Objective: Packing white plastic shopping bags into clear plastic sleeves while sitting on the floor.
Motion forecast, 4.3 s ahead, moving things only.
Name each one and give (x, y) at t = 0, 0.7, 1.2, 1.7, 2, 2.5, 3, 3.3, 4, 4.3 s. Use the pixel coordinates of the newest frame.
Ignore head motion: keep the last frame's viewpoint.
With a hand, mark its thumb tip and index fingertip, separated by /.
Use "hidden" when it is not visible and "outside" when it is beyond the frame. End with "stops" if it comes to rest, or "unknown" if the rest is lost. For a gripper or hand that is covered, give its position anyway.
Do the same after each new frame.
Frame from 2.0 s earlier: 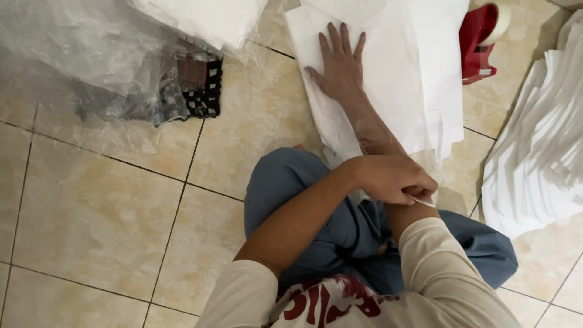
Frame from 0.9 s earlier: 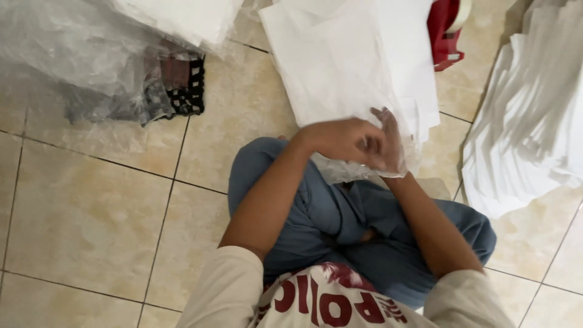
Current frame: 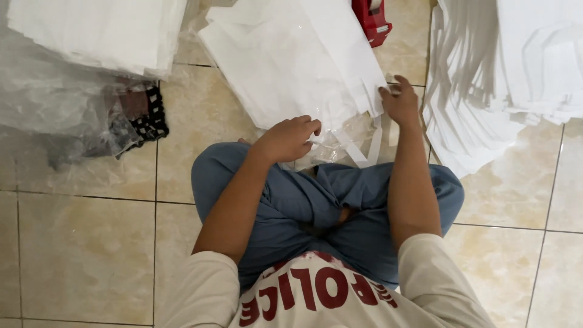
clear plastic sleeve holding white bags: (282, 73) (268, 73) (261, 66) (261, 66) (261, 66) (261, 66) (261, 66) (261, 66) (262, 70) (265, 65)
white shopping bag: (348, 50) (396, 47) (387, 49) (405, 87) (368, 136) (356, 165) (355, 168) (355, 172) (363, 172) (324, 175)
left hand: (309, 145)/(315, 138) (297, 129)/(306, 126) (321, 121)/(305, 101) (341, 126)/(338, 94) (320, 110)/(331, 113) (333, 135)/(340, 156) (345, 155)/(352, 161) (338, 136)/(348, 117) (313, 117)/(307, 120) (306, 110)/(298, 120)
right hand: (381, 88)/(397, 77) (446, 63)/(469, 48) (392, 112)/(394, 76) (401, 137)/(410, 96) (403, 194)/(385, 149) (368, 133)/(353, 85) (345, 156)/(341, 109) (359, 153)/(374, 138) (382, 149)/(383, 117) (312, 151)/(302, 128)

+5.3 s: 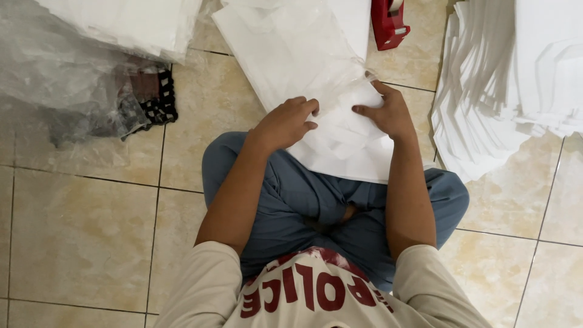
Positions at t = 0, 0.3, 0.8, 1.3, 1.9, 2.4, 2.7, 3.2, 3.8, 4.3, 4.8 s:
clear plastic sleeve holding white bags: (291, 59) (294, 56) (297, 55) (294, 51) (302, 58) (299, 60) (297, 59) (288, 62) (284, 59) (266, 54) (255, 40)
white shopping bag: (346, 137) (346, 137) (351, 128) (351, 122) (343, 123) (338, 113) (337, 112) (333, 103) (327, 97) (315, 78) (307, 60)
left hand: (310, 124)/(313, 118) (309, 133)/(312, 130) (315, 136)/(317, 133) (302, 130)/(308, 125) (334, 144)/(334, 143) (341, 138)/(337, 138) (344, 137)/(338, 138) (344, 141)/(340, 138) (351, 123)/(353, 108) (343, 139)/(338, 143) (339, 135)/(337, 136)
right hand: (351, 109)/(361, 82) (346, 107)/(368, 79) (352, 92)/(370, 65) (363, 91)/(379, 78) (352, 95)/(372, 70) (355, 108)/(358, 86) (334, 111)/(331, 85) (309, 115)/(314, 112) (290, 100)/(287, 74) (268, 72)/(268, 47) (257, 57)/(257, 31)

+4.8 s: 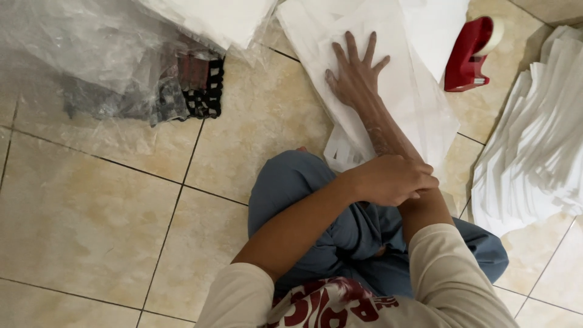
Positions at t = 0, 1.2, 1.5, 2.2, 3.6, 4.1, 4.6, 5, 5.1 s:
clear plastic sleeve holding white bags: (369, 80) (365, 76) (364, 75) (365, 74) (361, 74) (356, 75) (357, 77) stops
white shopping bag: (383, 91) (370, 76) (369, 75) (370, 70) (363, 63) (357, 65) stops
left hand: (417, 193)/(415, 195) (418, 187)/(415, 187) (417, 184)/(414, 186) (422, 187)/(415, 185) (422, 184)/(415, 181) (421, 182)/(417, 180) (421, 182)/(416, 180) (420, 183)/(416, 181) (422, 189)/(417, 186)
right hand: (328, 73)/(336, 45) (314, 60)/(327, 38) (315, 64)/(325, 38) (314, 58)/(326, 33) (350, 34)/(342, 21) (335, 68)/(333, 43) (351, 66)/(336, 53) (329, 107)/(343, 70) (325, 112)/(344, 75)

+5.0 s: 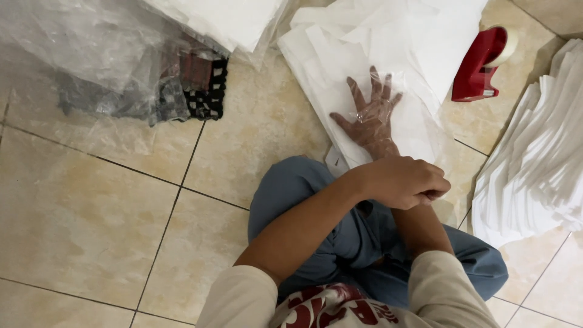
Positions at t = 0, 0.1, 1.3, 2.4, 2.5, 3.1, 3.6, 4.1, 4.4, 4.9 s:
clear plastic sleeve holding white bags: (366, 91) (368, 90) (393, 117) (421, 108) (425, 110) (391, 106) (411, 121) (399, 114) (415, 123) (442, 145)
left hand: (425, 202)/(422, 201) (427, 208)/(423, 205) (366, 66)/(384, 52) (342, 17)/(350, 8) (351, 22)/(357, 13) (327, 29)/(312, 6) (336, 48)/(355, 20) (341, 36)/(351, 34) (354, 60)/(357, 40) (429, 203)/(454, 154)
right hand: (334, 115)/(350, 78) (330, 121)/(351, 83) (369, 149)/(387, 123) (363, 148)/(382, 114) (362, 147)/(382, 115) (401, 122)/(417, 102) (406, 136)/(413, 125) (400, 128)/(415, 117) (415, 117)/(419, 115) (391, 135)/(405, 113)

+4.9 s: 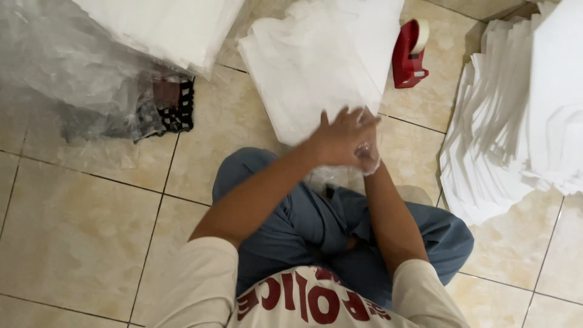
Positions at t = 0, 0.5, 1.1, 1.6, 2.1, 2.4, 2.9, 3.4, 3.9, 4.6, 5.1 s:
clear plastic sleeve holding white bags: (308, 87) (317, 120) (319, 140) (313, 100) (318, 85) (331, 85) (328, 98) stops
white shopping bag: (375, 41) (375, 41) (375, 41) (375, 41) (375, 41) (376, 69) (460, 68) (383, 91) (354, 111) (387, 156) (451, 174)
left hand: (366, 168)/(378, 120) (320, 141)/(327, 128) (300, 129)/(304, 127) (316, 141)/(318, 139) (320, 145)/(319, 145) (319, 144)/(317, 144) (339, 161)/(334, 148) (343, 109)/(335, 77) (319, 100)/(327, 83) (350, 167)/(363, 162) (343, 184)/(326, 149)
right hand: (333, 120)/(345, 100) (324, 148)/(335, 130) (399, 125)/(396, 118) (369, 121)/(380, 108) (365, 110)/(374, 104) (391, 99)/(395, 93) (485, 103)/(501, 99) (369, 129)/(385, 111) (329, 194)/(317, 170) (395, 161)/(420, 134) (487, 163)/(504, 142)

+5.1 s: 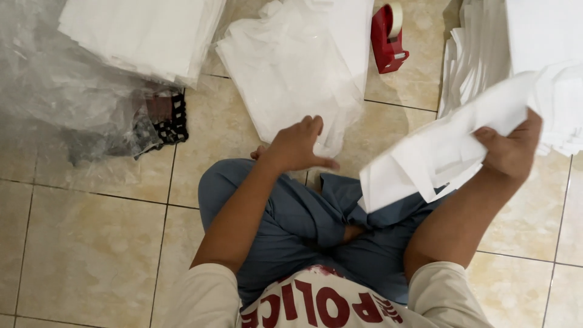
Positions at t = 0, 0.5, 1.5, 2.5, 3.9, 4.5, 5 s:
clear plastic sleeve holding white bags: (291, 80) (304, 75) (291, 82) (266, 82) (218, 59) (217, 52) (215, 41)
white shopping bag: (446, 146) (341, 192) (335, 161) (327, 128) (302, 86) (298, 75) (290, 69)
left hand: (337, 167)/(317, 135) (310, 108)/(301, 110) (305, 149)/(310, 146) (331, 151)/(331, 154) (333, 151)/(331, 153) (336, 151)/(332, 154) (331, 149)/(323, 151)
right hand: (477, 126)/(492, 103) (339, 150)/(331, 141) (347, 117)/(349, 108) (302, 125)/(307, 99) (265, 78)/(263, 59) (258, 66)/(263, 54) (247, 49)/(248, 34)

